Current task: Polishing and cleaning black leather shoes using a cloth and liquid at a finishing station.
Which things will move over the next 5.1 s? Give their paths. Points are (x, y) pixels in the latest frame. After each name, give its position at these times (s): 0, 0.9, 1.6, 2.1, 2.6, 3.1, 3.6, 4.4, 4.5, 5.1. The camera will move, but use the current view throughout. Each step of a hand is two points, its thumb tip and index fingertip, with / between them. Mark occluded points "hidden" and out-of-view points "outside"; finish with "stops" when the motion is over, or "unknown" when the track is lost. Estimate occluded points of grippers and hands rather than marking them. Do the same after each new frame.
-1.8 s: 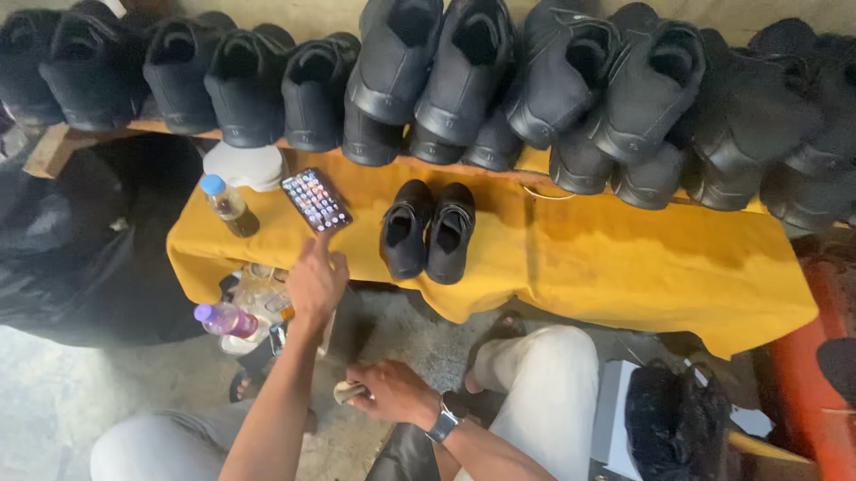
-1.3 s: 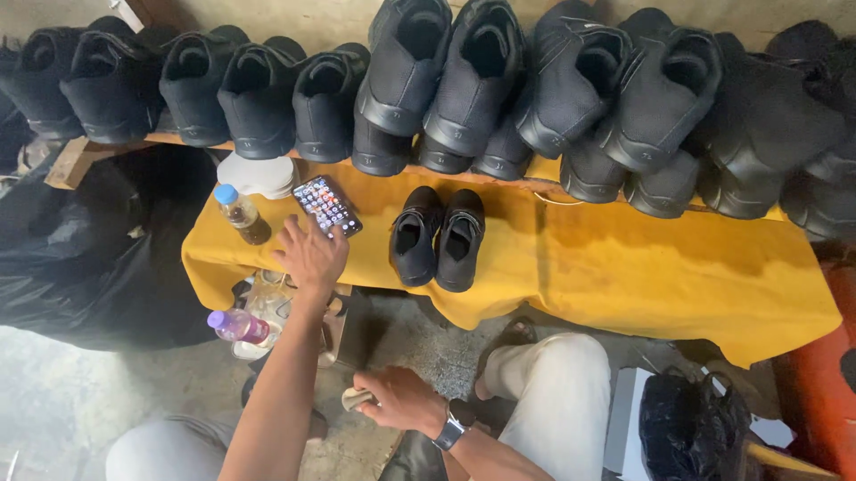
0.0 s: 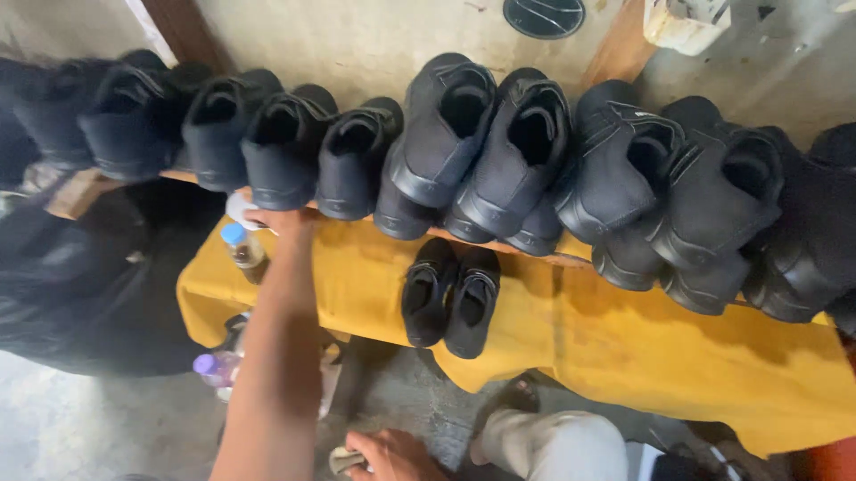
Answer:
small beige cloth: (344, 460) (380, 433) (418, 331) (398, 325) outside (381, 480) (375, 480) (366, 480) outside outside
black strap shoe: (472, 302) (472, 302) (452, 287) (412, 275) (321, 385) (311, 417) (347, 453) (327, 409) (327, 416) (323, 447)
black strap shoe: (428, 293) (428, 293) (428, 293) (373, 280) stops
left hand: (324, 224)/(301, 190) (341, 417)/(345, 403) (335, 438)/(337, 420) (331, 432)/(328, 418) (296, 407)/(351, 396) (264, 430)/(348, 435) (260, 418)/(363, 454) (328, 420)/(328, 399) (326, 416)/(331, 400) (295, 402)/(339, 398)
right hand: (353, 474)/(355, 453) (385, 450)/(380, 434) (420, 343)/(429, 333) (399, 337)/(404, 323) outside outside/(366, 473) (393, 426)/(397, 405) (333, 463)/(351, 469) (327, 472)/outside (395, 471)/outside

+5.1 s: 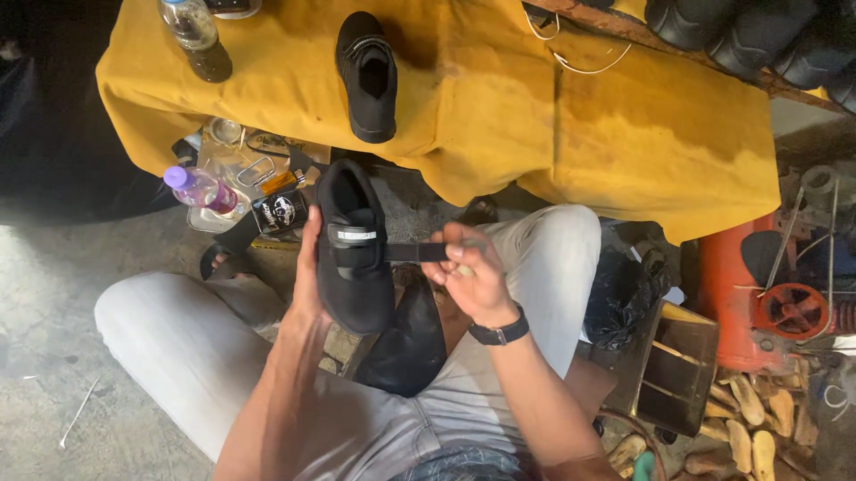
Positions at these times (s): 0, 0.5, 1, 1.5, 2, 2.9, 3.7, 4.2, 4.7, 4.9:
small beige cloth: (463, 269) (431, 250) (427, 251) (451, 251) (462, 234) (431, 261) (444, 257) (430, 255) stops
black strap shoe: (354, 247) (358, 232) (364, 233) (370, 249) (366, 249) (385, 265) stops
left hand: (316, 209)/(352, 210) (356, 218)/(335, 195) (358, 227)/(346, 208) (336, 216)/(368, 218) (333, 207)/(377, 216) (398, 241)/(367, 226) (389, 225)/(350, 222) (391, 221)/(357, 225) (408, 238)/(366, 224) (411, 250)/(373, 230)
right hand: (445, 250)/(450, 264) (392, 254)/(401, 229) (395, 244)/(406, 246) (419, 254)/(422, 258) (432, 235)/(441, 229) (409, 275)/(413, 270) (413, 267)/(406, 259) (401, 261)/(401, 253) (402, 259)/(403, 256) (401, 267)/(405, 239)

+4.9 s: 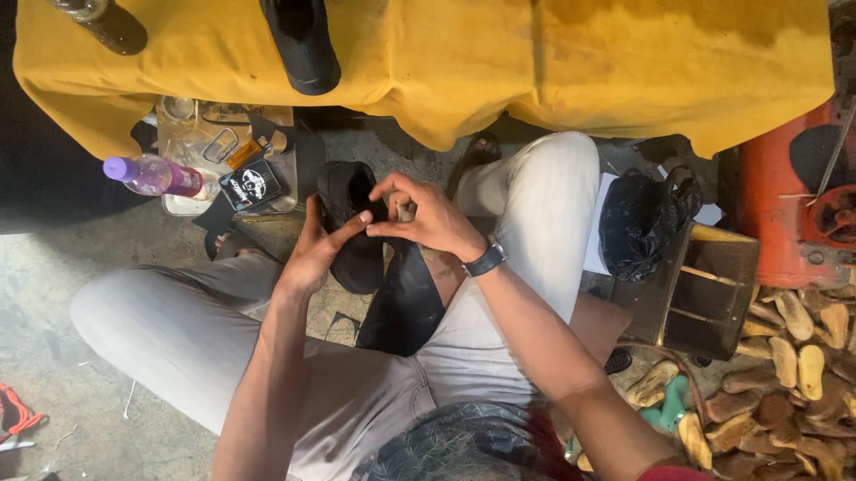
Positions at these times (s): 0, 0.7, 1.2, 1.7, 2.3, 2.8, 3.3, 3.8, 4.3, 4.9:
small beige cloth: (405, 210) (402, 211) (403, 219) (398, 221) (409, 210) (411, 227) (418, 230) (425, 234) hidden hidden
black strap shoe: (353, 227) (341, 223) (340, 217) (346, 219) (353, 211) (356, 233) (362, 227) (347, 214) (341, 195) (371, 218)
left hand: (381, 212)/(345, 193) (316, 180)/(339, 180) (307, 170)/(334, 179) (317, 179)/(298, 195) (371, 210)/(354, 189) (349, 198)/(346, 197) (348, 201)/(341, 190) (320, 190)/(342, 181) (316, 225)/(266, 199) (348, 246)/(342, 261)
right hand: (371, 233)/(370, 201) (371, 228)/(363, 204) (367, 236)/(363, 222) (362, 233)/(364, 229) (372, 235)/(377, 191) (383, 267)/(370, 232) (393, 231)/(376, 223) (387, 213)/(370, 205) (406, 187)/(400, 177) (401, 212)/(408, 185)

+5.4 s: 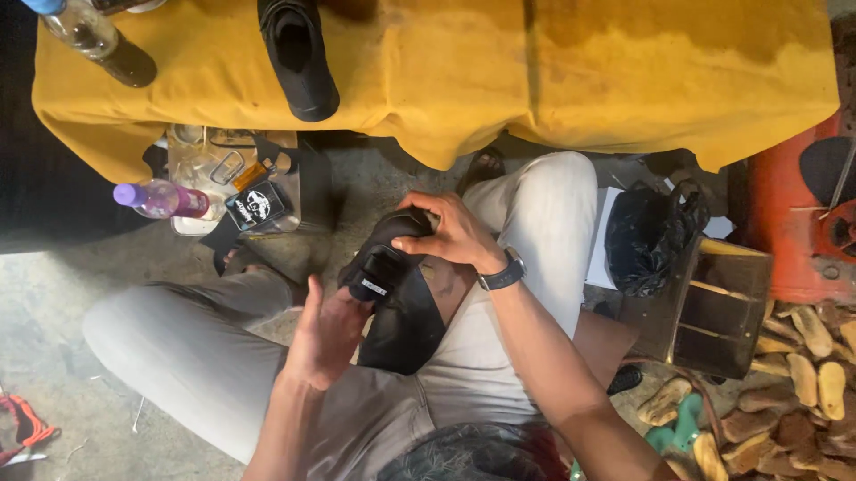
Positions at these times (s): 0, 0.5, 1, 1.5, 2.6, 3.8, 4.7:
small beige cloth: hidden hidden (455, 223) (321, 278) (283, 276) (425, 228) (429, 231)
black strap shoe: (384, 257) (371, 225) (287, 266) (307, 254) (259, 337) (414, 246) (419, 248)
left hand: (311, 277)/(374, 291) (359, 275)/(362, 268) (321, 286)/(319, 312) (273, 206)/(283, 260) (263, 291)/(233, 334) (423, 185)/(396, 238) (429, 199)/(397, 239)
right hand: (395, 245)/(395, 219) (404, 219)/(407, 184) (459, 205)/(454, 180) (321, 288)/(313, 275) (290, 278)/(276, 272) (428, 238)/(420, 223) (438, 243)/(427, 232)

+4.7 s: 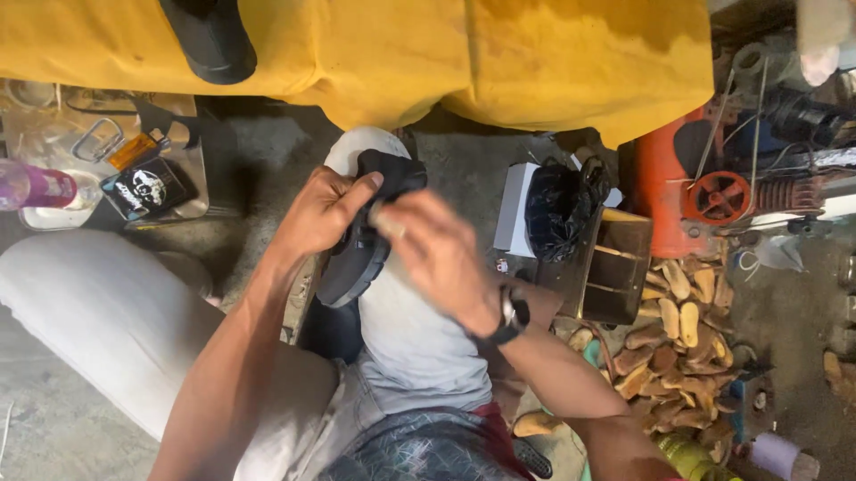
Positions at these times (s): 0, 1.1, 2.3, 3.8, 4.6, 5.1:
small beige cloth: (381, 216) (427, 187) (401, 304) (512, 146) (634, 143) (535, 170)
black strap shoe: (364, 234) (380, 233) (397, 236) (388, 229) stops
left hand: (373, 180)/(338, 224) (385, 173)/(353, 226) (442, 174)/(410, 205) (396, 195)/(374, 210) (385, 195)/(361, 222) (394, 200)/(374, 210)
right hand: (392, 230)/(379, 217) (436, 200)/(427, 186) (414, 306)/(395, 301) (519, 154)/(514, 142) (642, 151)/(636, 157) (538, 166)/(537, 143)

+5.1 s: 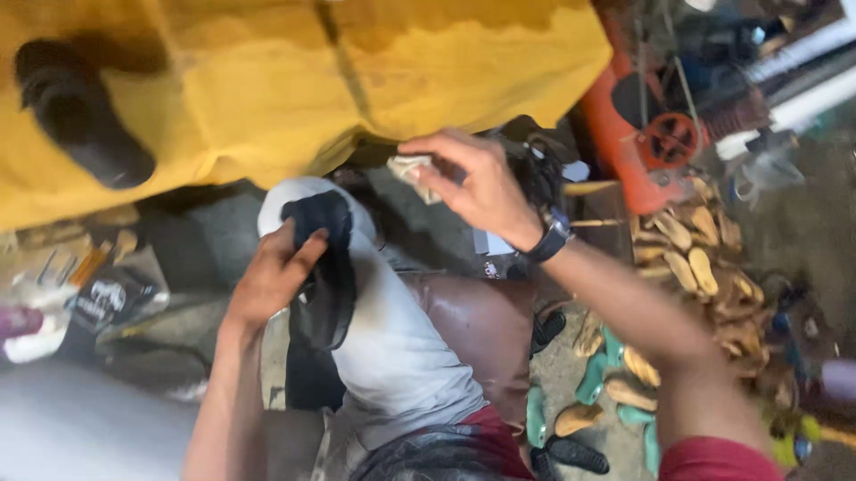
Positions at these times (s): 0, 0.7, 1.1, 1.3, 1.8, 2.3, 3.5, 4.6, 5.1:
small beige cloth: (415, 174) (341, 188) (341, 200) (342, 257) (353, 309) (340, 179) (329, 223) (348, 209) (388, 251)
black strap shoe: (324, 267) (330, 270) (324, 271) (325, 270) (337, 260) (329, 264) (319, 266) (307, 244) (302, 257)
left hand: (319, 239)/(309, 253) (340, 234)/(316, 250) (322, 248)/(315, 255) (324, 228)/(306, 247) (343, 221)/(323, 240) (330, 229)/(294, 248) (317, 224)/(308, 245) (314, 281)/(313, 290) (381, 271)/(364, 291)
right hand: (417, 169)/(405, 150) (348, 191)/(340, 186) (354, 212)/(341, 205) (350, 263)/(339, 255) (372, 321)/(355, 315) (348, 184)/(340, 173) (340, 225)/(329, 222) (363, 210)/(342, 201) (392, 252)/(382, 242)

